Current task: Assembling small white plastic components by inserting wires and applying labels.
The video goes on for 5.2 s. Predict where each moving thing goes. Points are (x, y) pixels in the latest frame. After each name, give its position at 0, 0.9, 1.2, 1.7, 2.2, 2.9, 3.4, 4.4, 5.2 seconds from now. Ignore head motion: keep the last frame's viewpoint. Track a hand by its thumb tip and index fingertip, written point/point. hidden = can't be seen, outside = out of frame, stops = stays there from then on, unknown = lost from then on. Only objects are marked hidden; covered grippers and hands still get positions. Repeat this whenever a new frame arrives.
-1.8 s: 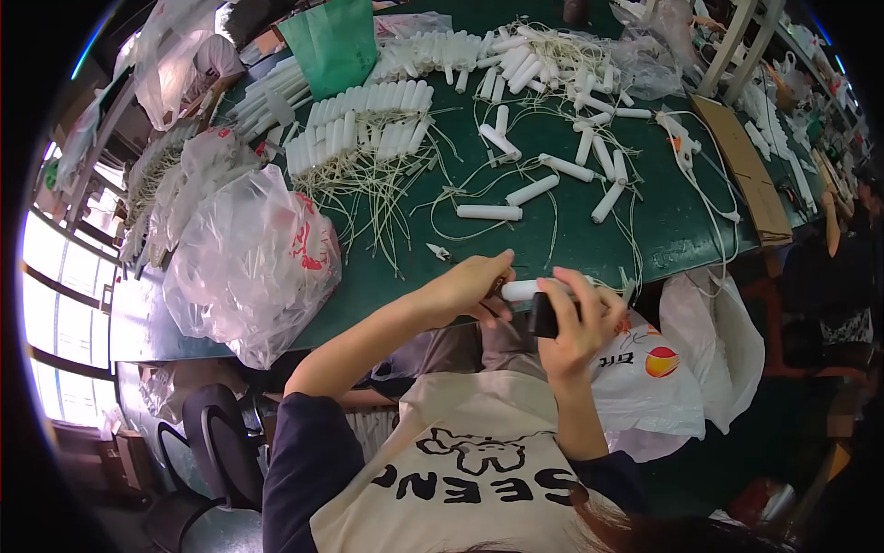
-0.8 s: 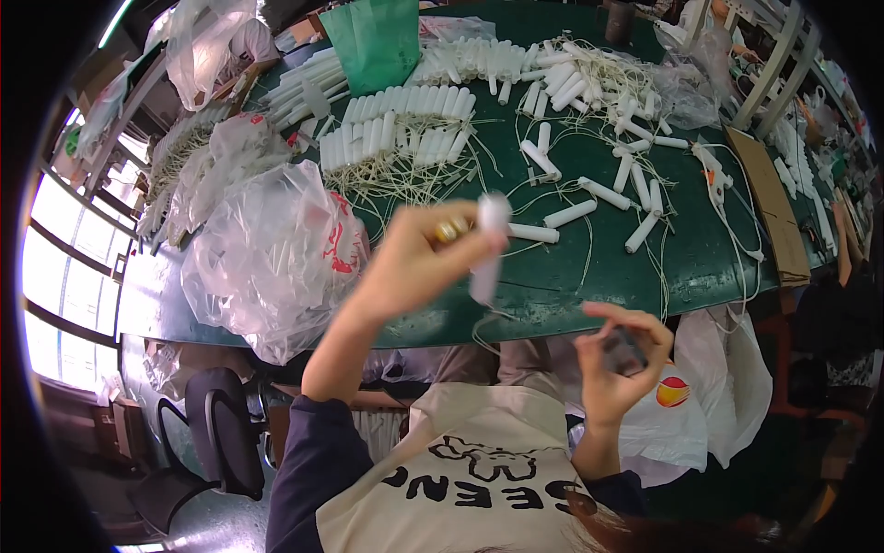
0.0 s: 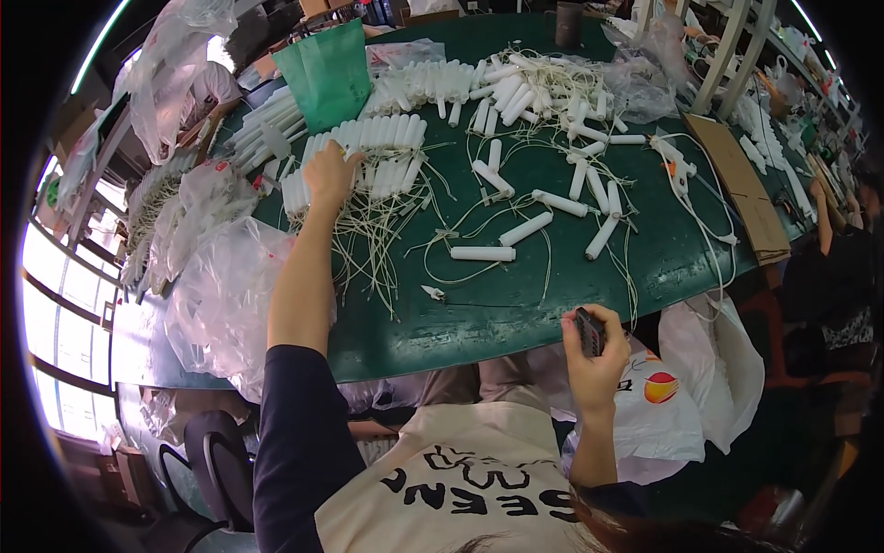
small black remote control: (590, 332) (599, 239) (649, 238) (701, 271) (610, 245) (629, 245) (535, 261) (583, 256) (578, 259)
pair of yellow batteries: (345, 147) (383, 183) (436, 243) (468, 267) (444, 245) (367, 177) (452, 212) (471, 258) hidden
white plastic candle tube with cord: (482, 253) (482, 253) (482, 253) (482, 253) (489, 252) (416, 136) (493, 199) (506, 254) (531, 301)
white plastic candle tube with cord: (525, 228) (525, 228) (525, 228) (525, 228) (525, 228) (488, 245) (468, 269) hidden hidden
white plastic candle tube with cord: (601, 238) (599, 246) (628, 225) (695, 250) (604, 257) (608, 272) stops
left hand: (364, 158)/(337, 156) (413, 185)/(375, 177) (457, 254)/(432, 237) (488, 286)/(470, 261) (481, 257)/(476, 244) (431, 168)/(449, 129) (487, 212)/(507, 200) (512, 271)/(519, 255) (513, 299)/(543, 292)
right hand: (567, 322)/(582, 314) (607, 250)/(598, 230) (616, 227)/(625, 213) (682, 239)/(689, 237) (615, 254)/(613, 228) (607, 231)/(609, 224) (506, 270)/(509, 247) (545, 250)/(552, 247) (548, 254)/(557, 245)

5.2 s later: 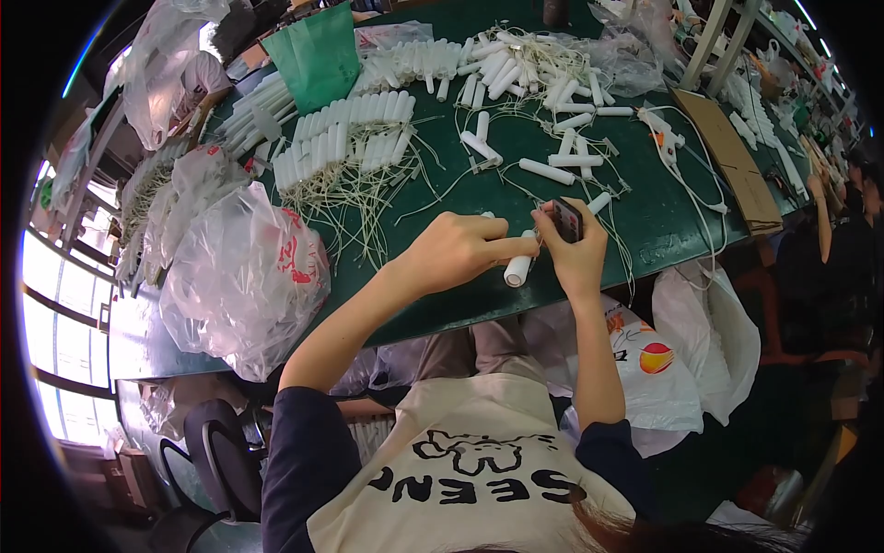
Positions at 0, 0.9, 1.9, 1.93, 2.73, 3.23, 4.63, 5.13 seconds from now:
small black remote control: (566, 220) (581, 219) (589, 209) (590, 211) (633, 209) (638, 242) (561, 322) (545, 322)
pair of yellow batteries: hidden hidden (451, 179) (450, 179) (402, 176) (344, 175) hidden hidden
white plastic candle tube with cord: (521, 260) (520, 248) (473, 166) (473, 165) (389, 91) (373, 146) (507, 299) (498, 308)
left hand: (503, 260)/(532, 250) (499, 248)/(530, 233) (478, 177)/(490, 166) (477, 175)/(490, 164) (363, 95)/(418, 81) (372, 170)/(418, 140) (463, 282)/(499, 238) (464, 276)/(523, 246)
right hand: (537, 215)/(545, 207) (560, 203)/(565, 206) (557, 207)/(559, 204) (555, 208)/(557, 205) (606, 201)/(617, 193) (609, 233)/(614, 230) (522, 327)/(530, 307) (509, 331)/(517, 311)

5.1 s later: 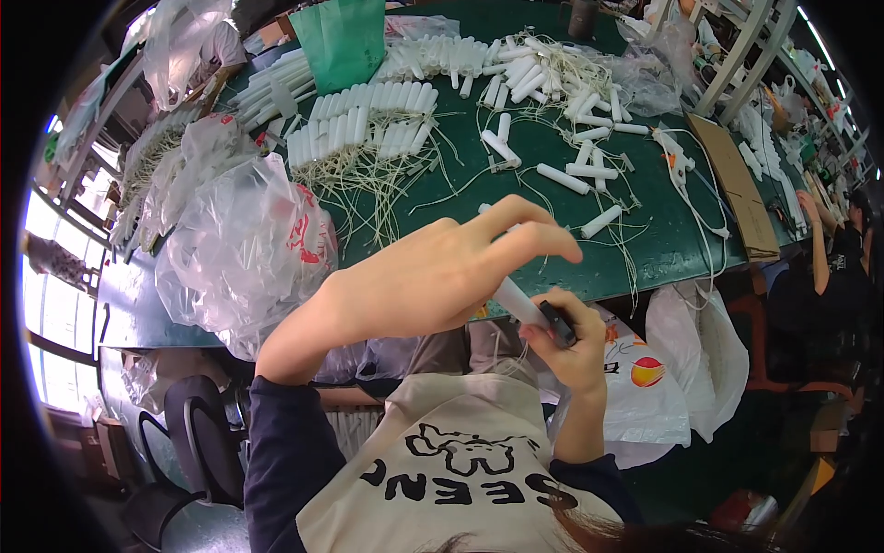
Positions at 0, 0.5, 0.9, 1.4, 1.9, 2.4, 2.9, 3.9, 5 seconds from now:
small black remote control: (557, 324) (556, 318) (551, 321) (589, 322) (585, 322) (577, 324) (569, 328) (578, 339) (596, 315)
pair of yellow batteries: hidden (485, 292) (494, 268) (564, 273) (551, 274) (534, 283) hidden hidden (545, 301)
white plastic candle tube with cord: (521, 304) (521, 292) (514, 294) (567, 292) (558, 291) (545, 295) (538, 306) (530, 316) (558, 297)
thin brass rod with clip: hidden hidden hidden hidden (502, 230) (520, 274) (512, 300) (507, 313) (477, 259)
left hand: (492, 269)/(555, 245) (512, 254)/(555, 201) (515, 217)/(545, 167) (497, 259)/(497, 236) (496, 236)/(494, 238) (521, 264)/(521, 253) (526, 295)/(546, 307) (520, 313)/(530, 324) (476, 259)/(474, 251)
right hand: (521, 329)/(531, 310) (515, 324)/(524, 307) (517, 324)/(521, 312) (557, 318)/(559, 307) (552, 319)/(555, 308) (544, 326)/(548, 310) (533, 332)/(540, 310) (585, 319)/(573, 336) (571, 306)/(581, 289)

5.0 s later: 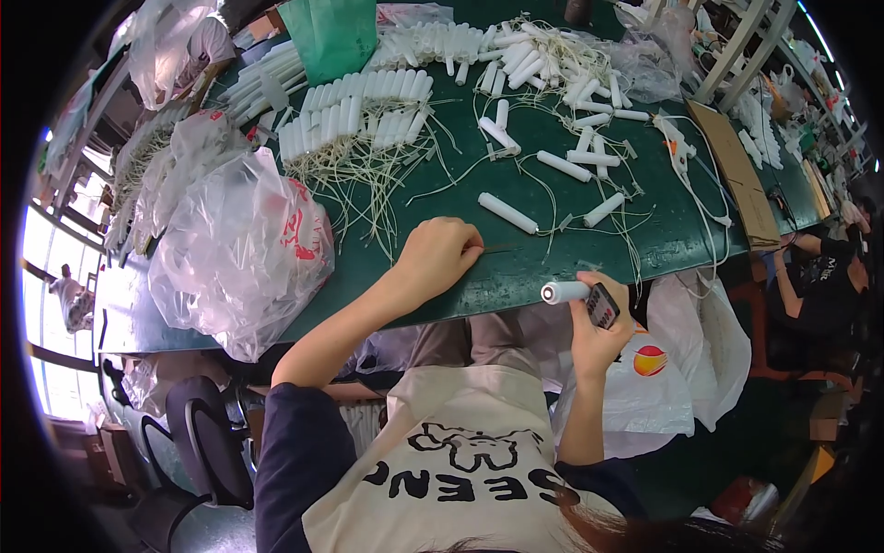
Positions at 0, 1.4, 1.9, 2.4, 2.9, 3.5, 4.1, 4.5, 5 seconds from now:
small black remote control: (601, 307) (557, 311) (606, 287) (594, 290) (605, 283) (662, 308) (585, 320) (580, 323) (567, 323)
pair of yellow batteries: (548, 293) (486, 267) hidden hidden hidden hidden hidden hidden hidden
white plastic candle tube with cord: (566, 292) (535, 262) (383, 103) (364, 105) stops
white plastic candle tube with cord: (507, 213) (507, 213) (507, 213) (507, 213) (513, 215) (559, 179) (562, 315) (555, 306) (555, 314)
thin brass rod with clip: (478, 250) (454, 238) (454, 238) (454, 238) (454, 238) (454, 238) (454, 238) hidden hidden
left hand: (477, 250)/(474, 242) (527, 289)/(528, 271) (384, 114)/(369, 120) (368, 116)/(352, 109) (498, 220)/(501, 196) (516, 206)/(521, 176) (540, 334)/(570, 285) (531, 244)/(558, 206) (550, 261)/(584, 233)
right hand: (575, 297)/(586, 280) (511, 302)/(543, 283) (571, 276)/(588, 259) (576, 279)/(583, 267) (588, 272)/(594, 254) (648, 285)/(649, 275) (549, 338)/(564, 308) (541, 328)/(555, 304) (531, 327)/(546, 301)

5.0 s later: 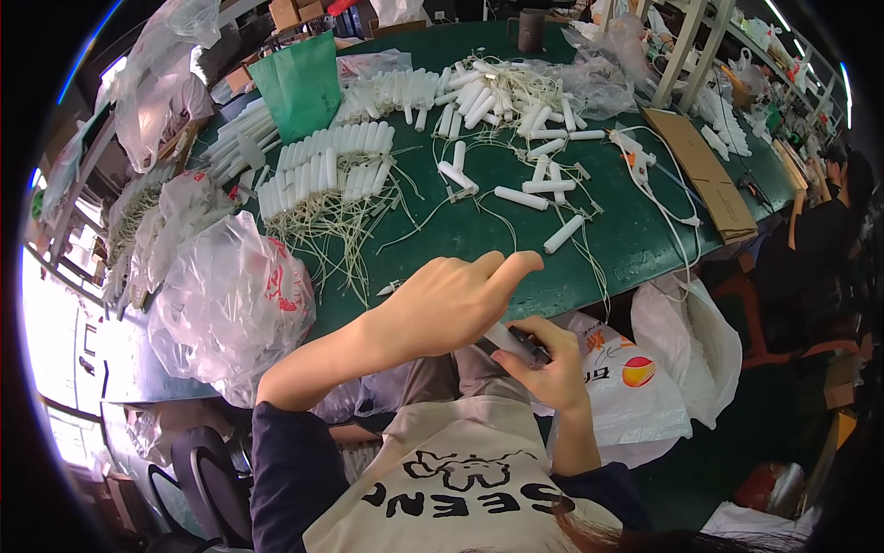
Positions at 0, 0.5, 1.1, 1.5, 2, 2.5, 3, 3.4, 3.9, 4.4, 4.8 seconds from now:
small black remote control: (530, 347) (538, 346) (514, 348) (547, 334) (533, 341) (527, 342) (531, 342) (555, 335) (542, 337) (551, 335) (555, 327)
pair of yellow batteries: hidden hidden hidden (514, 292) (492, 307) hidden hidden hidden hidden (510, 328) (494, 307)
white plastic candle tube with cord: (508, 340) (508, 332) (487, 338) (522, 315) (504, 325) (497, 328) (488, 339) (479, 345) (483, 345) (519, 325) (516, 306)
thin brass rod with clip: hidden hidden hidden (445, 281) (472, 302) (472, 323) (462, 344) (455, 346) (458, 347) (457, 292) hidden
left hand: (501, 291)/(528, 261) (491, 290)/(518, 265) (504, 303)/(504, 278) (444, 280)/(439, 262) (481, 296)/(482, 294) (488, 314)/(498, 313) (483, 338)/(497, 344) (473, 344)/(484, 350) (475, 348)/(487, 352) (464, 296)/(465, 294) (467, 275)/(464, 266)
right hand: (496, 355)/(508, 329) (501, 352)/(513, 332) (486, 354)/(497, 330) (513, 335)/(524, 321) (497, 342)/(508, 326) (492, 347)/(503, 326) (503, 343)/(510, 322) (566, 311)/(546, 318) (542, 324)/(528, 328) (519, 334)/(526, 318) (535, 311)/(543, 295)

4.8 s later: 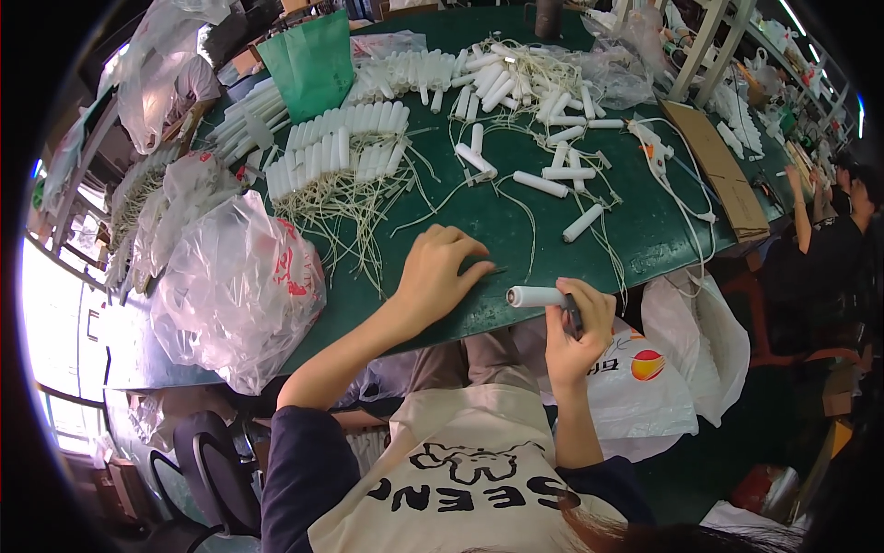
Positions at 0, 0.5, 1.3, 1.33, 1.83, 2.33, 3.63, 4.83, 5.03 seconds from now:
small black remote control: (573, 319) (538, 313) (567, 305) (568, 302) (591, 324) (584, 305) (682, 238) (733, 297) (741, 310)
pair of yellow batteries: (511, 297) (500, 283) (481, 258) (480, 257) hidden hidden (443, 213) hidden hidden
white plastic candle tube with cord: (537, 297) (512, 288) (532, 280) (535, 277) (398, 182) (347, 139) (353, 152) stops
white plastic candle tube with cord: (583, 223) (583, 223) (583, 223) (583, 223) (583, 223) (583, 223) (656, 215) (733, 257) (743, 272)
white plastic candle tube with cord: (540, 184) (540, 184) (540, 184) (540, 184) (540, 184) (540, 184) (540, 184) (542, 197) (519, 216)
left hand: (483, 263)/(479, 253) (503, 253)/(504, 292) (498, 255)/(505, 269) (502, 267)/(511, 267) (416, 163)/(413, 190) (367, 138)/(340, 145) (440, 222)/(446, 200) (521, 200)/(517, 193) (492, 212)/(491, 207)
right hand: (553, 302)/(562, 286) (540, 294)/(536, 278) (557, 286)/(569, 264) (552, 286)/(568, 263) (549, 310)/(588, 288) (559, 294)/(577, 278) (636, 217)/(655, 209) (721, 249)/(735, 258) (736, 260)/(742, 271)

